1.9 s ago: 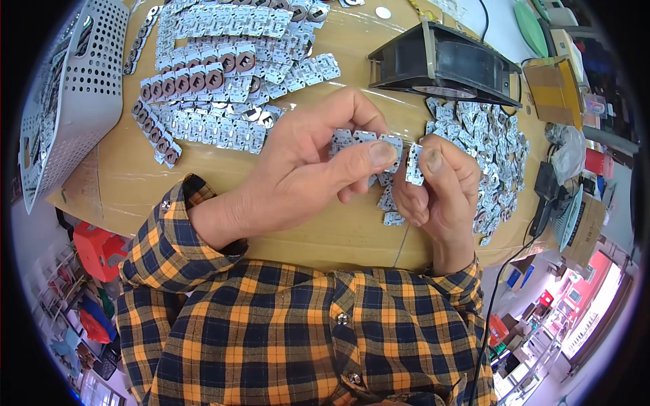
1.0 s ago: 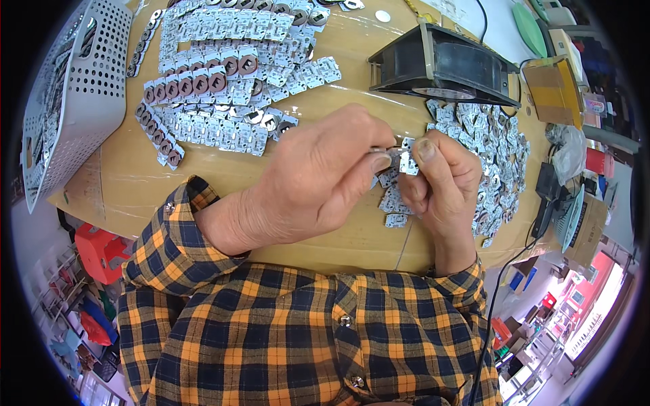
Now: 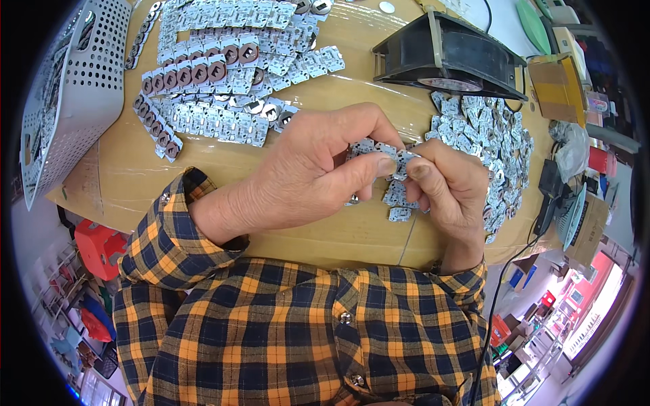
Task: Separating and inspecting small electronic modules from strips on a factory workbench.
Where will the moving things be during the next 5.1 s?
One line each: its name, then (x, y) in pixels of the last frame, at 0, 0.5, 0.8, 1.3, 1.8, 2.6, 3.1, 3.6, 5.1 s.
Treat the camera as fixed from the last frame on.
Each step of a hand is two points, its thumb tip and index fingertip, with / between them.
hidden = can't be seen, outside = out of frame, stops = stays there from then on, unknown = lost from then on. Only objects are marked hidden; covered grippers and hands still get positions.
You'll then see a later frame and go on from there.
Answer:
short strip of white circuit modules: (384, 157) (394, 156) (388, 144) (389, 145) (392, 152) (401, 158) (397, 145) (402, 157) (399, 146)
left hand: (386, 161)/(394, 152) (389, 150)/(401, 141) (379, 150)/(393, 128) (377, 150)/(394, 130) (384, 155)/(401, 139) (389, 159)/(402, 146) (388, 144)/(386, 136) (390, 154)/(388, 146) (383, 149)/(392, 131)
right hand: (409, 159)/(407, 170) (431, 140)/(420, 181) (440, 134)/(428, 174) (430, 140)/(420, 176) (431, 138)/(423, 176) (421, 155)/(415, 170) (436, 140)/(417, 169) (424, 149)/(405, 168) (421, 142)/(419, 168)

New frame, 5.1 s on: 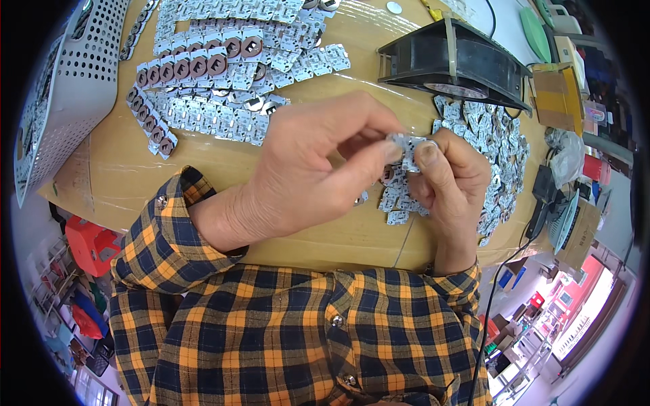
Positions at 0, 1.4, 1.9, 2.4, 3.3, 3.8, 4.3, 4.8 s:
long strip of white circuit modules: (312, 65) (312, 65) (312, 65) (312, 65) (312, 65) (318, 61) (358, 203) (366, 186)
silver coin cell battery: hidden hidden hidden (494, 249) hidden hidden (458, 199) (428, 206)
pile of loose circuit modules: (484, 156) (484, 156) (484, 156) (490, 172) (508, 176) stops
left hand: (387, 152)/(397, 134) (407, 169)/(403, 159) (387, 191)/(388, 163) (430, 240)/(479, 184) (424, 212)/(430, 200) (297, 86)/(305, 70) (337, 229)/(333, 220) (354, 190)/(353, 172)
right hand: (424, 146)/(420, 171) (435, 141)/(417, 180) (472, 135)/(455, 158) (509, 251)/(484, 258) (491, 228)/(482, 234) (433, 189)/(436, 181) (454, 198)/(453, 196) (435, 208)/(428, 217)

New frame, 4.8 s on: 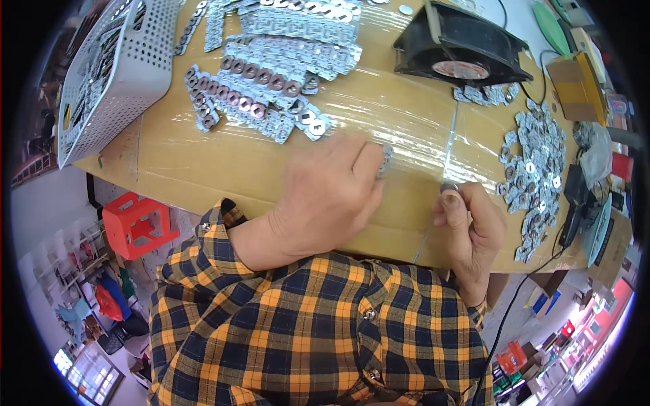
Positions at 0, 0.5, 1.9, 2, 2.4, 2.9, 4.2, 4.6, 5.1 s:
long strip of white circuit modules: (384, 164) (398, 193) (417, 129) (415, 127) (414, 124) hidden (393, 152) (389, 138) (393, 135)
left hand: (374, 171)/(372, 152) (406, 202)/(411, 193) (393, 133)/(416, 119) (391, 131)/(413, 117) (390, 129)/(407, 114) (399, 141)/(418, 129) (406, 152)/(413, 144) (409, 144)/(418, 126) (394, 141)/(418, 129)
right hand: (455, 190)/(450, 203) (456, 193)/(444, 207) (443, 127)/(439, 157) (442, 127)/(436, 156) (439, 130)/(431, 153) (440, 137)/(445, 156) (426, 151)/(430, 174) (446, 133)/(433, 163) (442, 129)/(438, 163)

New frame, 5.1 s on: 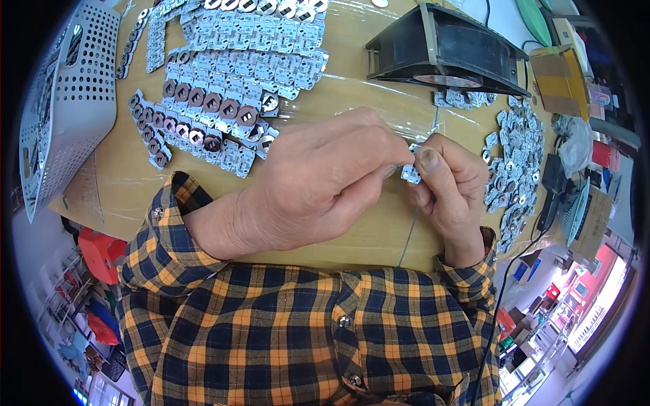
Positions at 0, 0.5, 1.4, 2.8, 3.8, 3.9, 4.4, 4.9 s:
long strip of white circuit modules: (373, 162) (378, 157) hidden (387, 129) (371, 141) (369, 141) (363, 154) (359, 148)
small white circuit module: (412, 166) (417, 164) (414, 151) (405, 134) hidden hidden hidden hidden
left hand: (374, 164)/(402, 155) (383, 161)/(398, 140) (372, 154)/(387, 141) (369, 136)/(380, 125) (378, 143)/(384, 126) (382, 145)/(386, 127) (381, 163)/(380, 160) (390, 154)/(387, 154)
right hand: (426, 147)/(420, 181) (429, 151)/(415, 179) (427, 138)/(413, 168) (413, 124)/(412, 149) (408, 136)/(406, 155) (410, 134)/(408, 155) (397, 153)/(404, 164) (412, 140)/(410, 159)

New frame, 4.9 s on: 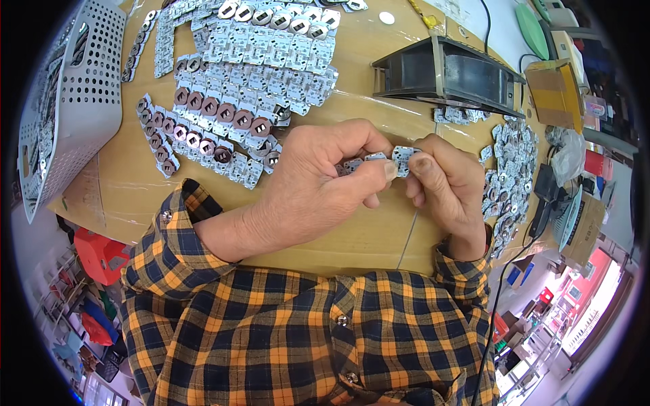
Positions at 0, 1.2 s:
long strip of white circuit modules: (364, 162) (381, 156)
left hand: (392, 168)/(388, 169) (362, 163)/(381, 148)

